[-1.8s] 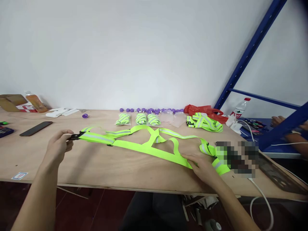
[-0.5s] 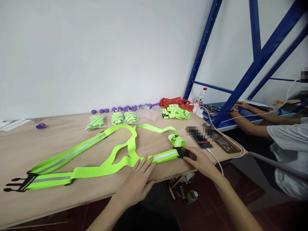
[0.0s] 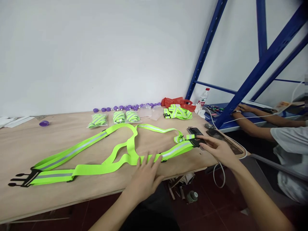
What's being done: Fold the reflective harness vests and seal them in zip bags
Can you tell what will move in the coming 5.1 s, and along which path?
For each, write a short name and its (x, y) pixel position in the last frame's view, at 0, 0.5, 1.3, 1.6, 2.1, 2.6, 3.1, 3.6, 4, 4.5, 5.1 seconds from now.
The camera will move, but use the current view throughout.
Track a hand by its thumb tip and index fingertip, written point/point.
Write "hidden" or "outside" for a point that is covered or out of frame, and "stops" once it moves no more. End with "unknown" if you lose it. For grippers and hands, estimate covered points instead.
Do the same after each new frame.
left hand: (162, 176)/(162, 156) (193, 175)/(187, 157) (153, 164)/(156, 156) (157, 166)/(155, 160) (158, 165)/(155, 163) (158, 165)/(156, 163) (158, 165)/(156, 163) (158, 165)/(156, 162) stops
right hand: (199, 144)/(196, 137) (159, 151)/(156, 145) (166, 154)/(166, 152) (165, 147)/(163, 141) (165, 135)/(166, 137) (181, 130)/(173, 127) (176, 126)/(179, 127) (172, 125)/(167, 121) (180, 118)/(179, 119) (169, 120)/(170, 121) (170, 122)/(170, 121)

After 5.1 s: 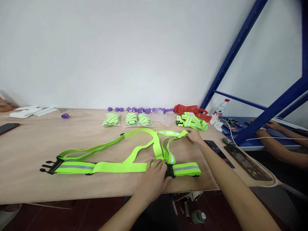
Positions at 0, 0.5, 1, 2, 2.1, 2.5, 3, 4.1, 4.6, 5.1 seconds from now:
neon green reflective harness vest: (139, 152) (142, 151) (142, 151) (142, 150) (143, 149) (142, 150) (142, 148) (144, 149) (152, 150) (152, 150)
left hand: (169, 176)/(168, 170) (169, 177)/(168, 170) (169, 177)/(168, 170) (162, 168)/(161, 163) (134, 159)/(135, 156) (61, 160)/(55, 168) (46, 155)/(58, 147) (42, 150)/(53, 147) (150, 171)/(148, 160) (154, 173)/(152, 161)
right hand: (182, 130)/(183, 129) (188, 116)/(182, 120) unknown

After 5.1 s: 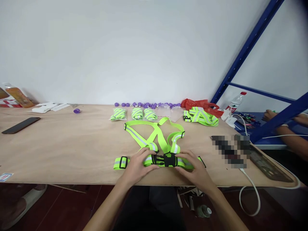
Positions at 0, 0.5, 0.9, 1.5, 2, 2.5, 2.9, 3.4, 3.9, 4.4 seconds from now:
neon green reflective harness vest: (158, 144) (157, 145) (157, 146) (157, 144) (158, 150) (157, 153) (156, 152) (156, 152) (155, 150) (157, 149)
left hand: (159, 166)/(157, 155) (147, 170)/(147, 150) (125, 171)/(131, 155) (122, 165)/(125, 153) (134, 184)/(141, 170) (162, 192)/(168, 170) (159, 190)/(168, 169) (156, 186)/(161, 163) (117, 184)/(122, 174) (119, 172)/(123, 169)
right hand: (177, 165)/(175, 157) (183, 169)/(181, 153) (199, 166)/(194, 156) (201, 160)/(195, 154) (192, 158)/(190, 160) (166, 148)/(163, 139) (164, 143)/(161, 135) (169, 136)/(167, 134) (201, 181)/(195, 168) (205, 169)/(203, 165)

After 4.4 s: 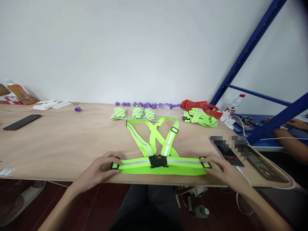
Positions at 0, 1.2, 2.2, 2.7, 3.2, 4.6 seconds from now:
left hand: (119, 170)/(123, 167) (166, 147)/(166, 139) (170, 166)/(171, 158) (164, 165)/(170, 163) (164, 167)/(170, 164) (165, 160)/(169, 159)
right hand: (204, 169)/(202, 164) (170, 130)/(169, 128) (168, 125)/(168, 122) (171, 123)/(172, 120) (170, 119)/(171, 117) (171, 130)/(172, 129)

